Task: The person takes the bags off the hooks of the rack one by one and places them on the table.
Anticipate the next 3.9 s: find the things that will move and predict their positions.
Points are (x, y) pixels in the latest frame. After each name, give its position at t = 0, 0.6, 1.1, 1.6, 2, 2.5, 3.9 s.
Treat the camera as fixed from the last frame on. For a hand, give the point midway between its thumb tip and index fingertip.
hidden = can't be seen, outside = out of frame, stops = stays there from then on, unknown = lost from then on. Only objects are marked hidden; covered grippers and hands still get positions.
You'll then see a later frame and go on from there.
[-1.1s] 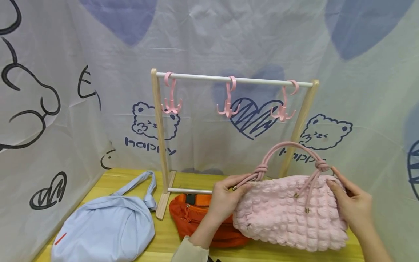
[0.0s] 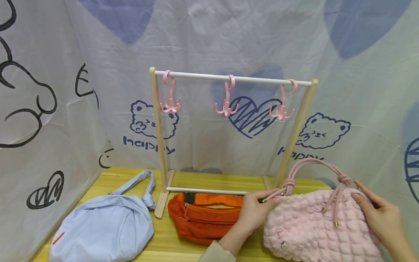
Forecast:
right hand: (346, 183) (346, 182) (339, 182) (336, 186) (335, 188) (333, 191) (331, 192)

